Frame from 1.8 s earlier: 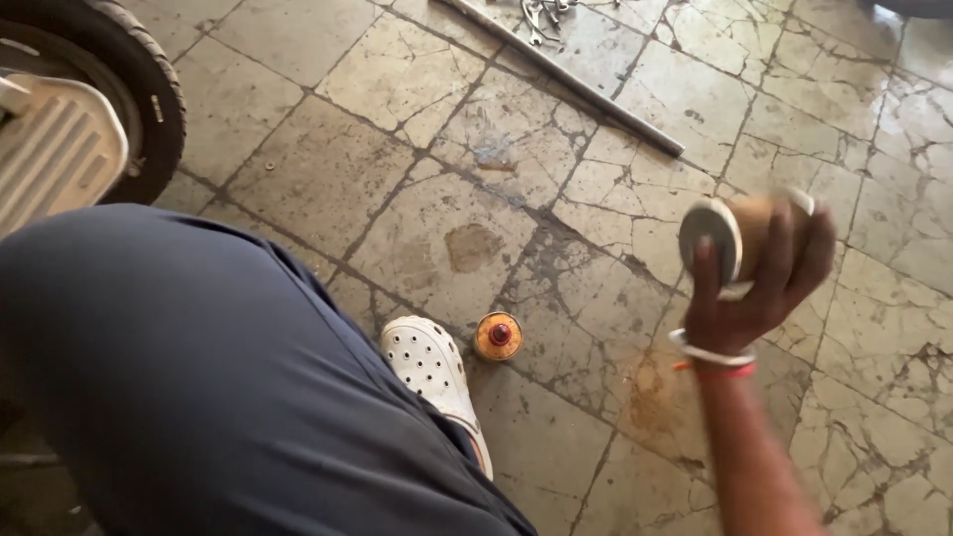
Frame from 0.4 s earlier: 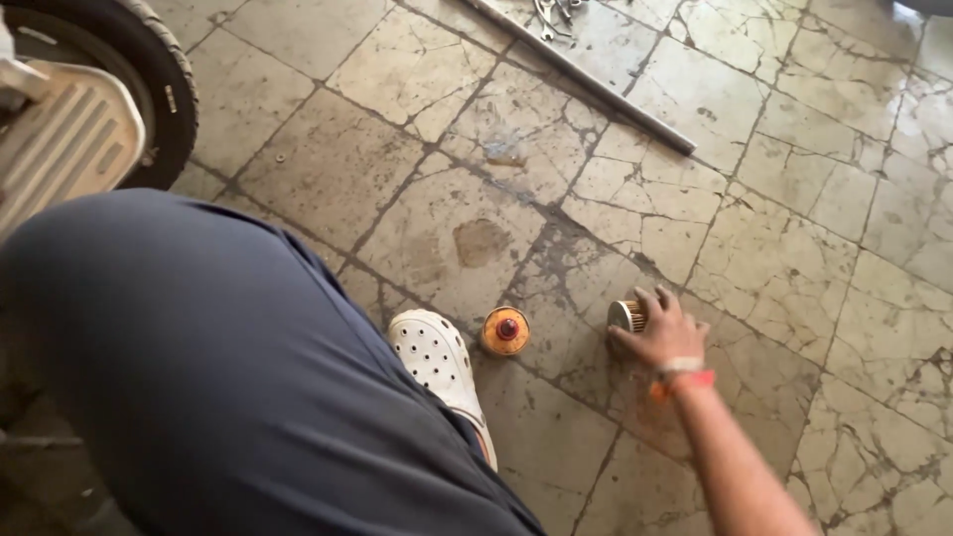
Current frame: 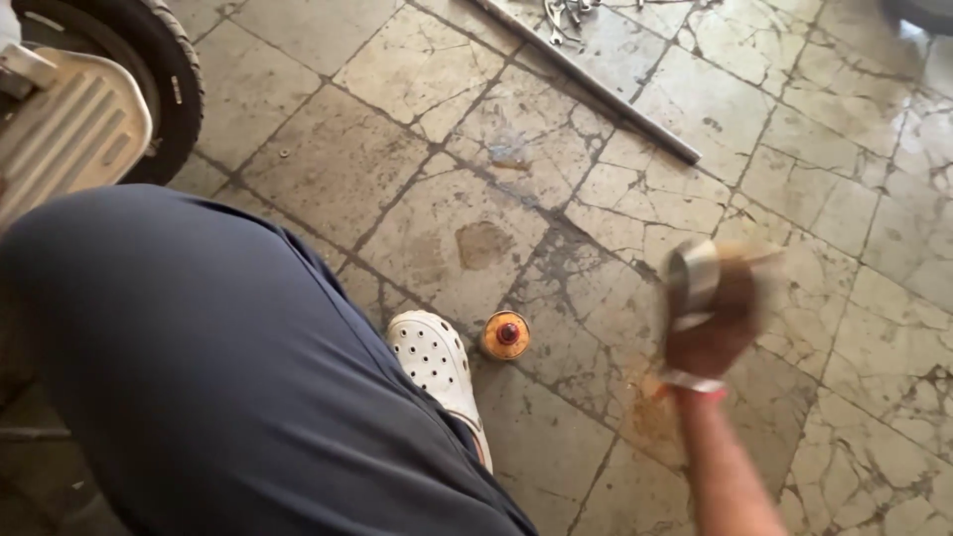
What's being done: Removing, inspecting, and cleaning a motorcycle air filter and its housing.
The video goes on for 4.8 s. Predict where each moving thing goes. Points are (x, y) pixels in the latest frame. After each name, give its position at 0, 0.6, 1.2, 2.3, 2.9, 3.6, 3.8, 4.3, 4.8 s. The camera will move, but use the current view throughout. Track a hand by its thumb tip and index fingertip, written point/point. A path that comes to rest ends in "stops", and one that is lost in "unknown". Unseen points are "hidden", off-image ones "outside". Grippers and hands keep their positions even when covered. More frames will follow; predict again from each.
pleated cylindrical air filter: (722, 280) (633, 316) outside outside outside outside outside outside outside
right hand: (664, 286)/(701, 259) (597, 327)/(671, 299) outside outside outside outside outside outside outside

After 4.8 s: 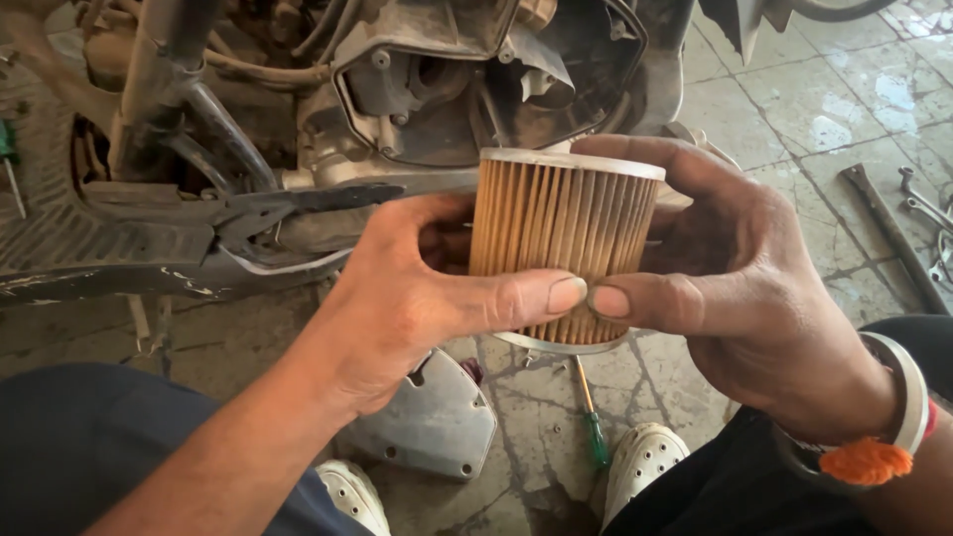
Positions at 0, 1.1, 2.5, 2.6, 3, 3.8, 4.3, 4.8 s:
pleated cylindrical air filter: (563, 250) (565, 253) (527, 240) (526, 233) (557, 199) (553, 218) (549, 242) (539, 232)
left hand: (552, 298)/(545, 229) (562, 324)/(543, 249) (525, 279)/(521, 199) (494, 268)/(523, 206) (479, 187)/(530, 193) (474, 203)/(537, 231) (492, 218)/(533, 237) (469, 203)/(525, 223)
right hand: (611, 297)/(583, 160) (591, 314)/(588, 161) (593, 274)/(566, 161) (600, 276)/(563, 169) (599, 243)/(610, 138) (619, 239)/(558, 197) (606, 259)/(565, 211) (616, 253)/(559, 202)

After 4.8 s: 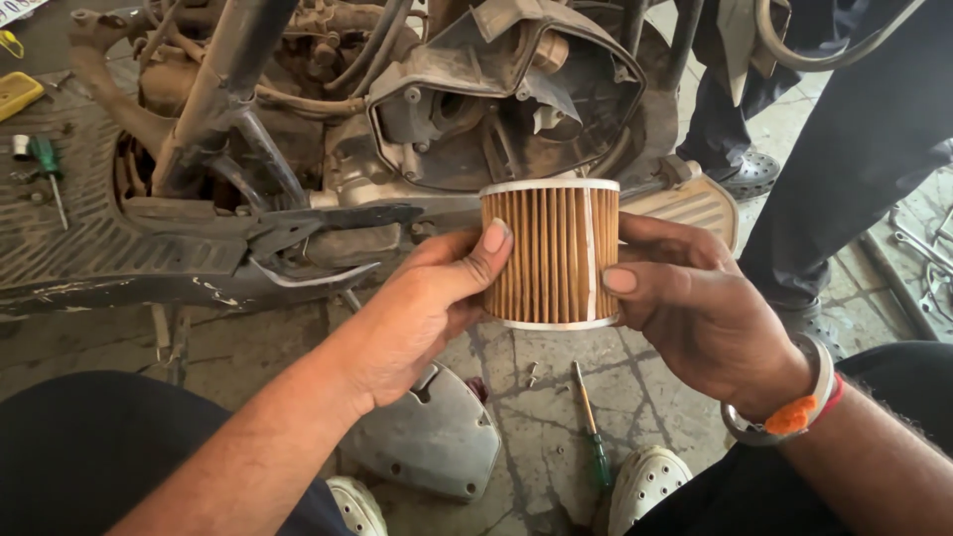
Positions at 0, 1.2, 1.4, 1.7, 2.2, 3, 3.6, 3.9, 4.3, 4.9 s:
pleated cylindrical air filter: (551, 255) (481, 226) (482, 226) (493, 235) (490, 353) stops
maroon cloth rag: (476, 389) (476, 389) (476, 389) (476, 389) (476, 389) (476, 403) (410, 429) (530, 398) (519, 350) (490, 303)
left hand: (493, 225)/(540, 245) (494, 285)/(468, 170) (437, 264)/(496, 176) (457, 281)/(503, 183) (392, 302)/(369, 203) (400, 300)/(371, 198) (487, 312)/(503, 314) (502, 368)/(512, 348) (460, 308)/(487, 348) (399, 215)/(484, 210)
right hand: (623, 273)/(570, 228) (562, 282)/(549, 214) (512, 280)/(549, 187) (497, 286)/(539, 211) (474, 387)/(490, 333) (478, 402)/(492, 405) (496, 405)/(471, 398) (616, 314)/(582, 317) (625, 345)/(595, 317) (597, 235)/(548, 228)

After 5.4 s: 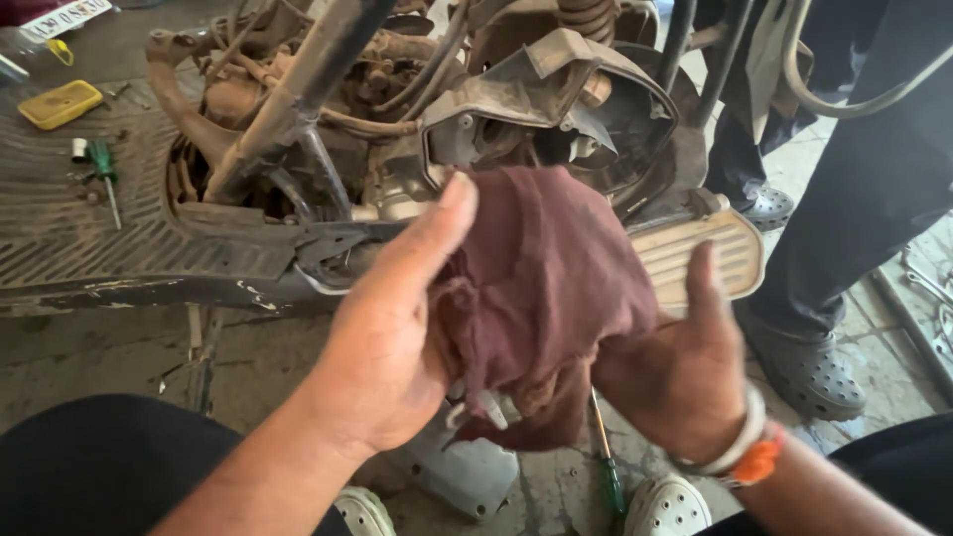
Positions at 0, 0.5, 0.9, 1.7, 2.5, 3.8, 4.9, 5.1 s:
maroon cloth rag: (539, 290) hidden hidden hidden (573, 225) (515, 180) (516, 171) (517, 179)
left hand: (441, 193)/(535, 194) (456, 211)/(477, 212) (474, 229)/(494, 240) (514, 277)/(545, 265) (484, 282)/(484, 287) (476, 242)/(423, 211) (461, 265)/(432, 217) (457, 270)/(431, 219)
right hand: (686, 244)/(557, 225) (621, 321)/(518, 366) (637, 326)/(594, 299) (598, 441)/(515, 353) (578, 194)/(580, 174) (493, 222)/(495, 209) (449, 202)/(454, 193) (454, 225)/(461, 192)

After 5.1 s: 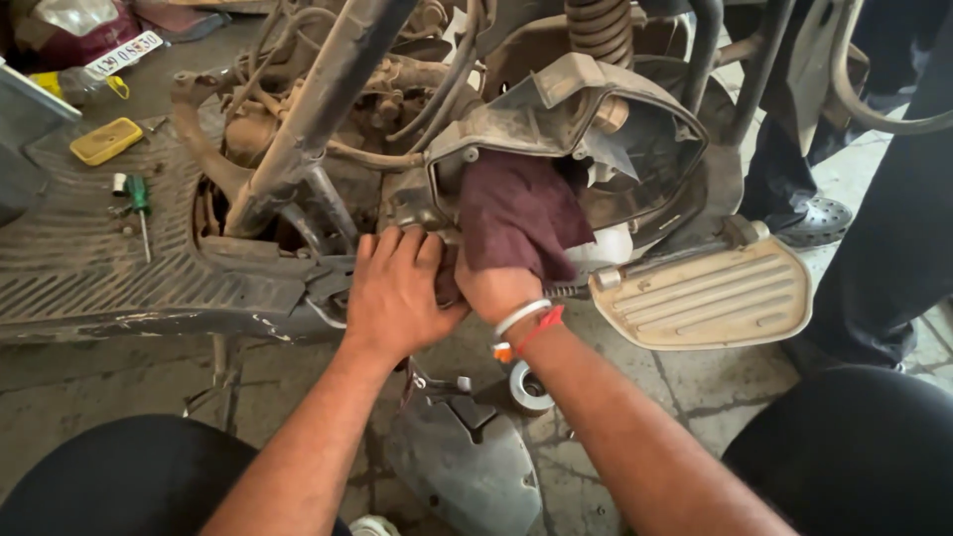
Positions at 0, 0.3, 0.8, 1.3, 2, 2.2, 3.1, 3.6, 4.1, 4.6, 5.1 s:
maroon cloth rag: (518, 213) (524, 221) (550, 213) (522, 203) (574, 243) (552, 230) (557, 232) (557, 227) (587, 224) (600, 217) (589, 217)
right hand: (465, 251)/(473, 215) (476, 263)/(485, 236) (518, 229)/(529, 210) (449, 228)/(450, 228) (519, 264)/(522, 257) (493, 248)/(509, 248) (498, 247)/(501, 229) (487, 225)/(514, 232) (511, 254)/(535, 232) (537, 273)/(575, 272) (505, 273)/(546, 250)

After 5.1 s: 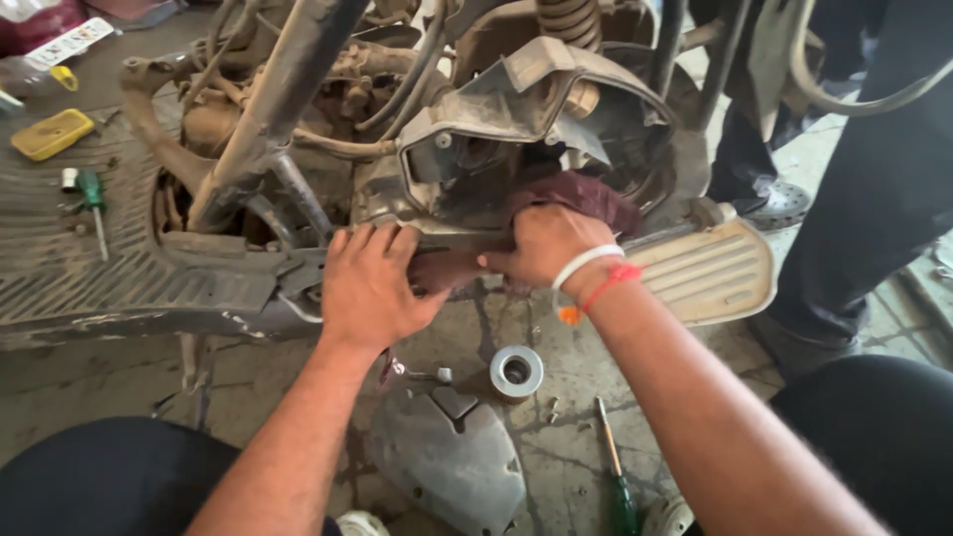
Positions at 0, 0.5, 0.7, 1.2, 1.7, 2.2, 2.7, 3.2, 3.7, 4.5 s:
maroon cloth rag: (566, 201) (543, 177) (549, 190) (527, 203) (515, 195) (522, 199) (507, 189) (483, 236) (456, 198) (463, 179)
right hand: (484, 260)/(524, 235) (472, 252)/(500, 207) (484, 255)/(506, 228) (487, 273)/(503, 237) (473, 278)/(488, 246) (486, 284)/(498, 269) (472, 256)/(477, 234) (479, 259)/(474, 242) (365, 241)/(416, 229) (401, 251)/(466, 222)

